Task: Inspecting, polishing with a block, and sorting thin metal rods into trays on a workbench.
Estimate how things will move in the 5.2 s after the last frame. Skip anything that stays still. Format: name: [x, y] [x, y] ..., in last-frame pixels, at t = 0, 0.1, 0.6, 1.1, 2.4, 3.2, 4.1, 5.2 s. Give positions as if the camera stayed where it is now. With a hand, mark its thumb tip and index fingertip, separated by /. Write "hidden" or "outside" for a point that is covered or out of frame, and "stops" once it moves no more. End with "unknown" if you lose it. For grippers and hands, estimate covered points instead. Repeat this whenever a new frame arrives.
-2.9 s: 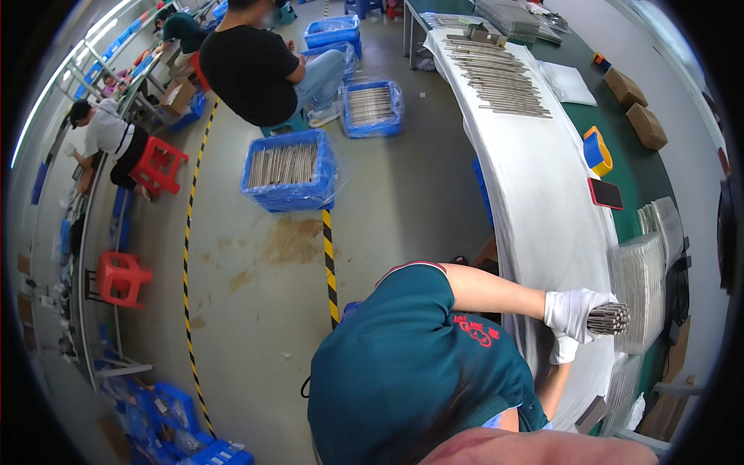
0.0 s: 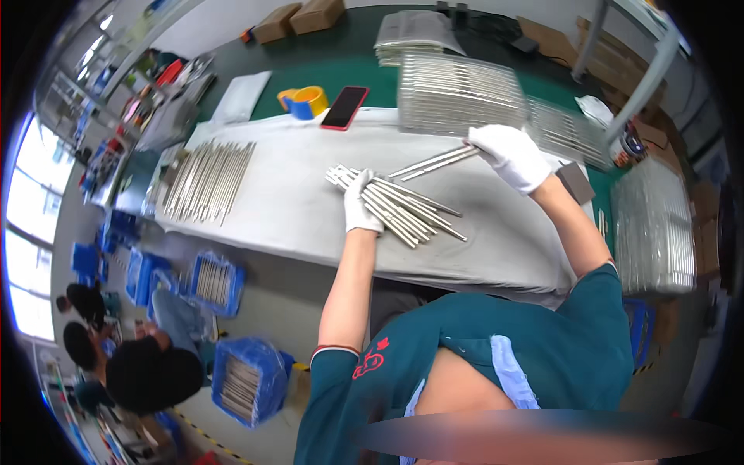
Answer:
few thin metal rods: [434, 162] [439, 106] [443, 79] [440, 73] hidden hidden hidden hidden
small bunch of metal rods: hidden hidden hidden hidden [424, 126] [447, 58] [436, 57] hidden
right hand: [479, 146]/[470, 134] [483, 106]/[477, 95] [478, 81]/[477, 74] [474, 77]/[471, 69] [424, 152]/[419, 146] [477, 68]/[476, 63] [466, 65]/[464, 58] [665, 269]/[674, 264]

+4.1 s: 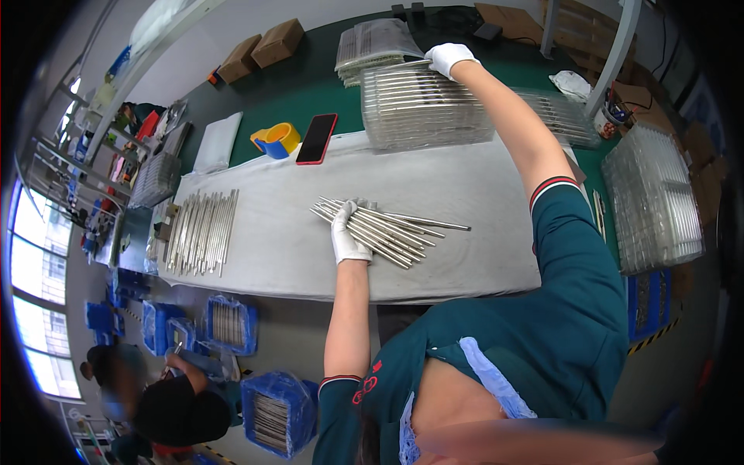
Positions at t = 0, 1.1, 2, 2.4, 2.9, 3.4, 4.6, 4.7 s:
clear plastic tray: [664, 188] [667, 188] [680, 145] [559, 70] [421, 89] [428, 92] stops
handful of metal rods: hidden hidden hidden hidden hidden hidden [413, 134] [438, 133]
left hand: [348, 204]/[352, 202] [342, 196]/[348, 194] [336, 196]/[342, 192] [342, 199]/[347, 198] [344, 202]/[349, 199] [348, 202]/[352, 199] [351, 199]/[343, 186] [350, 199]/[343, 186]
right hand: [433, 67]/[429, 60] [671, 240]/[680, 233] [712, 206]/[715, 202] [645, 117]/[646, 110] [466, 59]/[480, 39] [421, 113]/[418, 97] [411, 154]/[409, 152] [428, 153]/[424, 149]

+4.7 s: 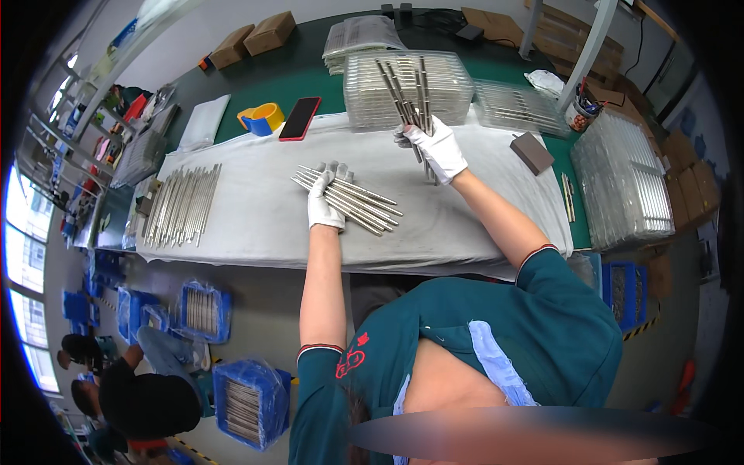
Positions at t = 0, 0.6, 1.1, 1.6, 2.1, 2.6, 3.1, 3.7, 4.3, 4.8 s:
handful of metal rods: [413, 110] [451, 137] [441, 144] [435, 138] [399, 98] [399, 76] [396, 70] [389, 66] [387, 55] hidden
right hand: [403, 127]/[400, 125] [429, 155]/[424, 146] [423, 147]/[419, 138] [419, 151]/[415, 143] [434, 94]/[419, 87] [426, 78]/[426, 74] [423, 71]/[424, 67] [415, 69]/[413, 60] [410, 58]/[409, 49] [354, 197]/[364, 200]

